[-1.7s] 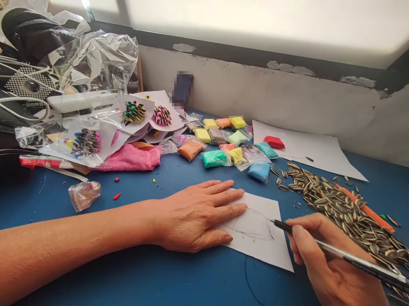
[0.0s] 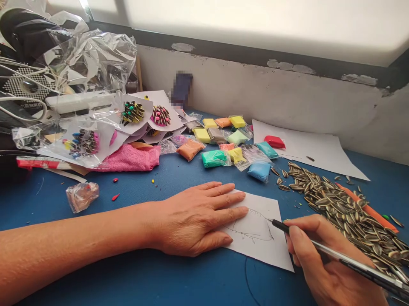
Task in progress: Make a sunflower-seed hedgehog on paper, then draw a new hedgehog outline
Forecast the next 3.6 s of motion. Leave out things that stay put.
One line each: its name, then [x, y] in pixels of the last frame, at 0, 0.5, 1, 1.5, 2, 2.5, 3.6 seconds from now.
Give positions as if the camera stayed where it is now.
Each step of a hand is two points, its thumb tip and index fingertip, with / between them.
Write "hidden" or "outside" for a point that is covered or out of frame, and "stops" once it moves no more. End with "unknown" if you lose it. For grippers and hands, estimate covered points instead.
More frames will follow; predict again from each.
right hand: [290, 227]/[286, 235] [284, 228]/[281, 232] [284, 227]/[282, 234] [293, 226]/[288, 237] [282, 226]/[278, 228] [282, 227]/[278, 228] unknown

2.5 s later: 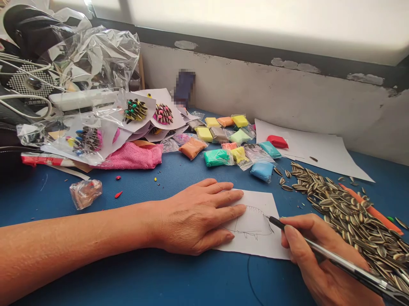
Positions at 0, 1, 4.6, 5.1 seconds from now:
small white paper with hedgehog sketch: [252, 224] [252, 230] [252, 230] [255, 232]
left hand: [235, 240]/[246, 212] [233, 244]/[253, 206] [234, 246]/[242, 202] [234, 244]/[248, 208]

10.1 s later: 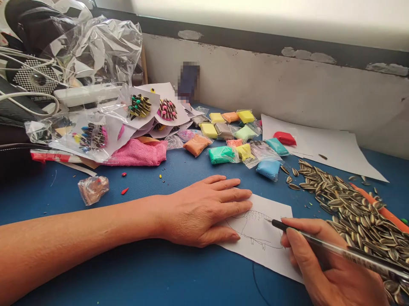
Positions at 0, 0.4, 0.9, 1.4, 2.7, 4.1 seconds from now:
black and clear pen: [341, 252] [341, 253] [346, 256] [348, 258] [350, 257] [353, 255]
right hand: [286, 229]/[279, 223] [285, 233]/[277, 223] [284, 233]/[279, 226] [288, 234]/[280, 227] [289, 236]/[282, 231] [292, 231]/[284, 227]

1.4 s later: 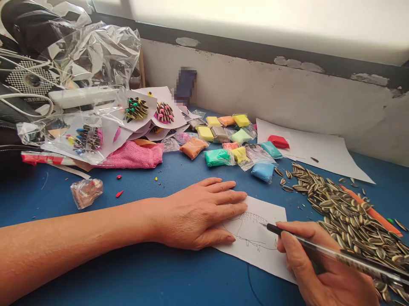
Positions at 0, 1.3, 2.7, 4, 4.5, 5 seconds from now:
black and clear pen: [337, 257] [339, 255] [342, 253] [338, 251] [340, 253] [350, 249]
right hand: [282, 234]/[274, 228] [282, 237]/[276, 232] [285, 232]/[278, 228] [286, 233]/[280, 227] [287, 232]/[280, 225] [300, 231]/[292, 228]

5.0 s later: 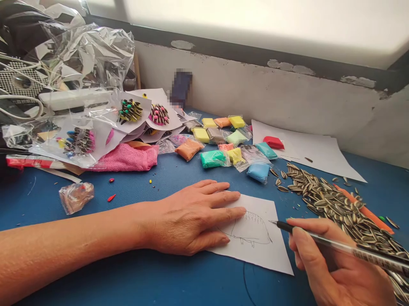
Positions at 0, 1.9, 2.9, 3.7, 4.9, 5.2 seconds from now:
black and clear pen: [342, 247] hidden [308, 260] [308, 255] stops

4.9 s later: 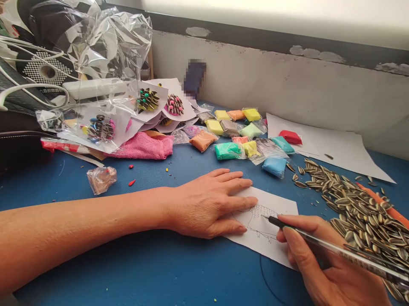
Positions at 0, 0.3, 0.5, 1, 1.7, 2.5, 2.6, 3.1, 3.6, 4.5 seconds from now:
black and clear pen: [337, 250] [337, 251] [336, 251] [341, 247] [342, 251] [344, 247] [345, 248] stops
right hand: [285, 233]/[277, 221] [283, 233]/[276, 221] [281, 232]/[274, 220] [292, 230]/[284, 222] [287, 233]/[281, 225] [293, 230]/[285, 222] [293, 230]/[286, 223] [293, 233]/[286, 228] [297, 230]/[289, 227] [297, 232]/[291, 231]

